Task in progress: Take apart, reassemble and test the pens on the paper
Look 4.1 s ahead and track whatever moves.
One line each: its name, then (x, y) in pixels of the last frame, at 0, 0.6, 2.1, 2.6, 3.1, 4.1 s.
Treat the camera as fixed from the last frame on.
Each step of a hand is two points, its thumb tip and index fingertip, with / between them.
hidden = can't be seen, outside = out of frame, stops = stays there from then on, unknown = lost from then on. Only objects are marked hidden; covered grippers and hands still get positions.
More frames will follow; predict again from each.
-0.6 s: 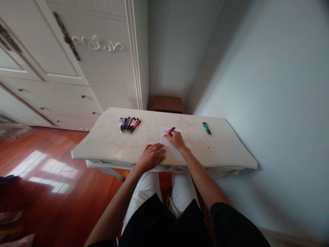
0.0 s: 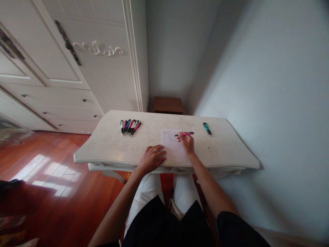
pink pen with black grip: (185, 134) (195, 136) (217, 130) (211, 129) stops
left hand: (165, 158)/(166, 153) (164, 158)/(166, 152) (164, 157)/(164, 150) (164, 157)/(164, 150) (164, 157)/(165, 150) (159, 150)/(160, 145)
right hand: (179, 133)/(177, 135) (192, 136)/(195, 131) (217, 131)/(216, 130) (213, 129)/(211, 129) (211, 128)/(210, 128) (200, 134)/(197, 134)

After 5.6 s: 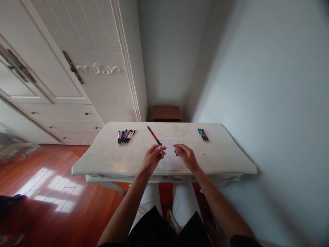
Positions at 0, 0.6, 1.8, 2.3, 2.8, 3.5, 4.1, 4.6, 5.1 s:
magenta pen barrel: (154, 135) (156, 144) (166, 134) stops
left hand: (161, 147)/(161, 145) (170, 145)/(168, 145) (161, 133)/(161, 138) (163, 135)/(161, 131) (159, 130)/(159, 138) (160, 132)/(160, 133) (162, 135)/(161, 132) (159, 131)/(158, 138) (161, 133)/(160, 131)
right hand: (176, 148)/(173, 147) (172, 140)/(172, 148) (176, 130)/(178, 136) (177, 129)/(178, 135) (177, 129)/(177, 135) (177, 129)/(177, 135) (177, 129)/(176, 135) (176, 130)/(175, 134) (175, 131)/(175, 132)

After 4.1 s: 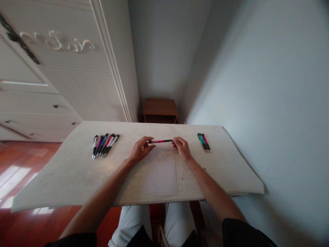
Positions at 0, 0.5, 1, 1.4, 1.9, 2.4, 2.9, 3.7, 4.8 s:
magenta pen barrel: (158, 141) (157, 142) (158, 141) (158, 141) (157, 142) (158, 141) (156, 141) (151, 139) (144, 140)
left hand: (155, 145)/(153, 140) (150, 140)/(149, 148) (153, 143)/(152, 139) (152, 142)/(152, 145) (150, 140)/(151, 144) (153, 142)/(152, 146) (149, 138)/(148, 148) (147, 139)/(148, 138) (138, 137)/(141, 136)
right hand: (174, 138)/(173, 144) (172, 140)/(171, 143) (172, 140)/(171, 140) (173, 139)/(173, 142) (172, 140)/(171, 140) (174, 138)/(173, 142) (172, 141)/(171, 139) (178, 137)/(178, 138) (183, 139)/(181, 138)

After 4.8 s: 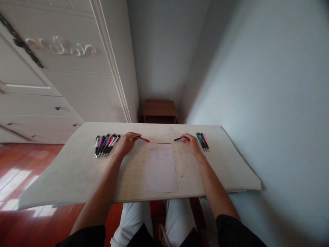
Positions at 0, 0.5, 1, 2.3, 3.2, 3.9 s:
black pen grip section: (178, 139) (175, 138) (166, 142) (163, 143) (163, 145) (159, 146)
left hand: (138, 137)/(141, 136) (139, 140)/(141, 139) (161, 148)/(161, 141) (157, 140)/(157, 148) (158, 143)/(157, 150) (155, 144)/(155, 147)
right hand: (182, 138)/(180, 138) (179, 137)/(178, 136) (171, 141)/(169, 141) (165, 150)/(166, 140) (169, 145)/(168, 146) (178, 141)/(175, 141)

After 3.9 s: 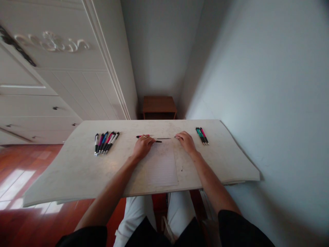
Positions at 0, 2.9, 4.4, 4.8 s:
left hand: (154, 140)/(155, 142) (138, 139)/(139, 144) (159, 135)/(160, 134) (158, 134)/(159, 134)
right hand: (177, 136)/(174, 137) (161, 176)/(160, 171) (171, 132)/(169, 133) (170, 134)/(169, 133)

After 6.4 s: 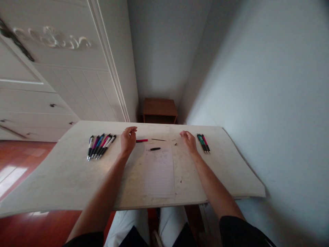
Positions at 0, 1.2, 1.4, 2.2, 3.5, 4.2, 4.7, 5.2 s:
left hand: (133, 132)/(138, 129) (141, 141)/(141, 139) (142, 141)/(142, 140) (152, 144)/(152, 143) (150, 138)/(151, 139) (152, 140)/(153, 139) (150, 142)/(151, 137) (147, 140)/(146, 140)
right hand: (183, 132)/(181, 135) (168, 141)/(167, 143) (165, 143)/(162, 142) (160, 140)/(160, 142) (167, 137)/(165, 139) (166, 138)/(165, 141) (167, 137)/(166, 140) (170, 135)/(169, 138)

